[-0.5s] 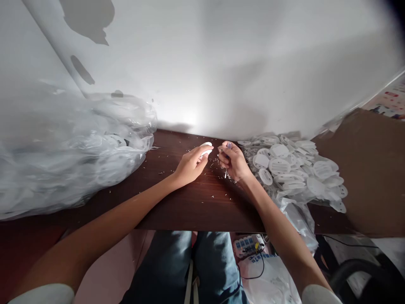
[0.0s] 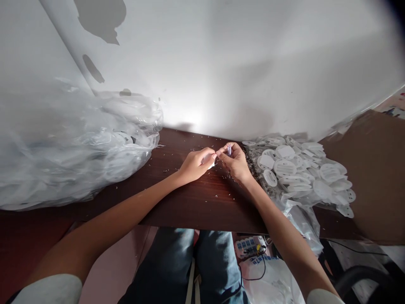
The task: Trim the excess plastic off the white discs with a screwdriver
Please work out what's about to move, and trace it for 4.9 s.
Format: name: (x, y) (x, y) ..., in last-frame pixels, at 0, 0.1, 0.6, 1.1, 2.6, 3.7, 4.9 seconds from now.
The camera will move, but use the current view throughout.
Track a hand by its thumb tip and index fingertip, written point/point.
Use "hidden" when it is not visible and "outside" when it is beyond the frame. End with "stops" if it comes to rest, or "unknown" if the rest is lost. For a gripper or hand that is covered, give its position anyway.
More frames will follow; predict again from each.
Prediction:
white plastic disc: (210, 161) (210, 161) (209, 158) (217, 160) (217, 163) (220, 155) (217, 167)
left hand: (215, 157)/(214, 157) (214, 156)/(214, 157) (212, 152)/(212, 152) (211, 162)/(216, 161) (210, 164)/(214, 162) (215, 152)/(213, 162) (211, 164)/(214, 164)
right hand: (218, 151)/(226, 149) (218, 151)/(226, 149) (215, 152)/(216, 152) (223, 149)/(224, 148) (220, 152)/(218, 155) (223, 147)/(223, 151) (215, 158)/(223, 164)

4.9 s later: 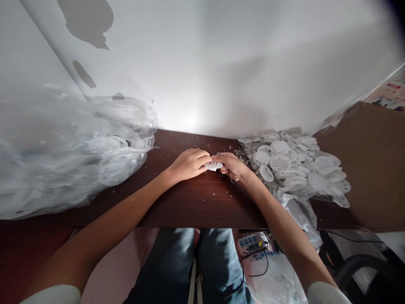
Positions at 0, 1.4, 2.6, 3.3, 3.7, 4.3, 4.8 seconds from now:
white plastic disc: (213, 165) (203, 146) (203, 149) (202, 149) (198, 145) (198, 143) (200, 147)
small purple-handled screwdriver: hidden (219, 152) (215, 154) (215, 155) (214, 151) (211, 153) (209, 154)
left hand: (207, 164)/(210, 163) (206, 152)/(203, 149) (207, 153)/(205, 148) (206, 152)/(205, 147) (204, 147)/(201, 143) (204, 147)/(198, 146) (205, 153)/(201, 150)
right hand: (211, 157)/(219, 163) (218, 148)/(213, 149) (210, 155)/(212, 156) (210, 155)/(210, 154) (211, 154)/(210, 150) (209, 155)/(207, 153) (208, 156)/(207, 154)

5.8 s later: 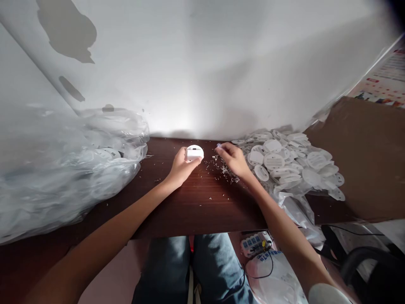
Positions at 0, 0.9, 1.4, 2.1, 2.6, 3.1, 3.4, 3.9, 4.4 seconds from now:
white plastic disc: (261, 173) (261, 173) (261, 173) (261, 173) (261, 171) (226, 168) (204, 151) stops
small purple-handled screwdriver: (220, 147) (208, 160) (212, 157) (226, 148) (231, 167) (238, 191) (246, 167) (232, 168) (233, 162)
left hand: (202, 158)/(196, 151) (199, 162)/(202, 152) (189, 157)/(199, 153) (106, 145)/(107, 147) (172, 155)/(166, 141) (226, 156)/(228, 162) (204, 147)/(204, 152) (205, 152)/(204, 153) (204, 151)/(203, 148)
right hand: (219, 147)/(218, 152) (206, 159)/(204, 164) (210, 156)/(207, 159) (222, 144)/(221, 147) (260, 174)/(262, 173) (242, 184)/(230, 172) (243, 167)/(239, 164) (227, 169)/(227, 170) (228, 160)/(230, 161)

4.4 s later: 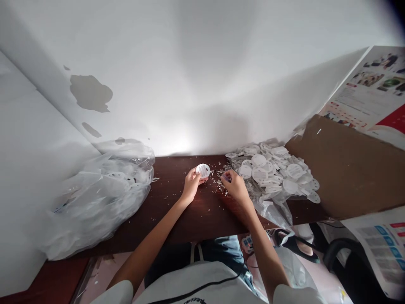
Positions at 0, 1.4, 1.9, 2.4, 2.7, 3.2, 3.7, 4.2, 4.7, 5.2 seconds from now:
small purple-handled screwdriver: (227, 178) (218, 168) (218, 169) (218, 170) (218, 169) (217, 170) (218, 167) (214, 172) stops
right hand: (223, 177)/(224, 177) (212, 168)/(210, 167) (213, 169)/(212, 168) (213, 169)/(212, 168) (213, 169)/(213, 169) (213, 169)/(211, 167) (212, 167)/(212, 168) (207, 171)/(208, 169) stops

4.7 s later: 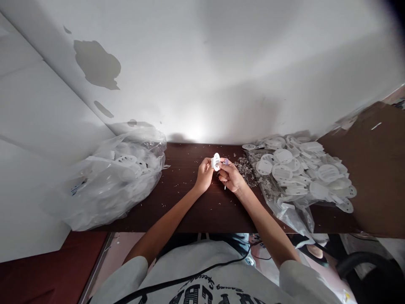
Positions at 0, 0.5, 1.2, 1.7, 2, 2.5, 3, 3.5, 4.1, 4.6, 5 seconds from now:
white plastic disc: (216, 162) (217, 162) (216, 163) (218, 158) (215, 161) (210, 159) (210, 160) (211, 161) (203, 157) stops
small purple-handled screwdriver: (227, 164) (226, 165) (225, 166) (231, 163) (230, 167) (225, 166) (223, 165) (220, 167) (232, 162) (248, 172) (236, 167)
left hand: (218, 162)/(214, 166) (219, 162)/(216, 165) (217, 160)/(215, 163) (210, 154)/(218, 157) (216, 159)/(219, 158) (215, 160)/(209, 154) (214, 162)/(210, 155) (214, 165)/(215, 157) (209, 157)/(202, 153) stops
right hand: (219, 163)/(219, 162) (219, 163)/(219, 162) (217, 164)/(217, 163) (222, 161)/(225, 160) (224, 166)/(223, 164) (221, 165)/(218, 163) (220, 166)/(219, 164) (219, 166)/(218, 165) (230, 160)/(229, 159) (245, 171)/(244, 175) (235, 168)/(235, 168)

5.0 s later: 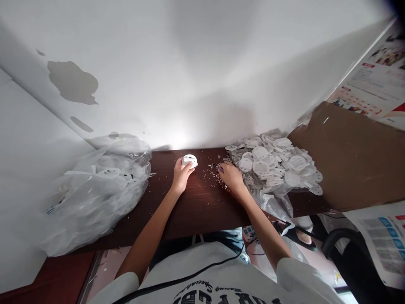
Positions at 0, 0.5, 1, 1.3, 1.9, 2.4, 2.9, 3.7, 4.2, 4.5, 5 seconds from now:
white plastic disc: (189, 161) (195, 166) (204, 172) (204, 172) (205, 173) (206, 173) (205, 173) (206, 174) (204, 174) (205, 175) (207, 173)
small purple-handled screwdriver: (220, 169) (217, 168) (214, 161) (213, 163) stops
left hand: (192, 162)/(188, 158) (196, 171)/(198, 167) (201, 175)/(202, 172) (203, 175)/(201, 171) (204, 176)/(201, 171) (203, 176)/(203, 170) (202, 176)/(202, 170) (202, 177)/(203, 170) (200, 175)/(204, 171) (201, 175)/(205, 172) (200, 176)/(207, 171)
right hand: (220, 170)/(220, 170) (218, 169)/(218, 170) (209, 162)/(209, 163) (206, 165)/(206, 165) (205, 168)/(204, 168) (205, 168)/(206, 168) (204, 168)/(205, 168) (208, 166)/(205, 166) (205, 167)/(204, 169) stops

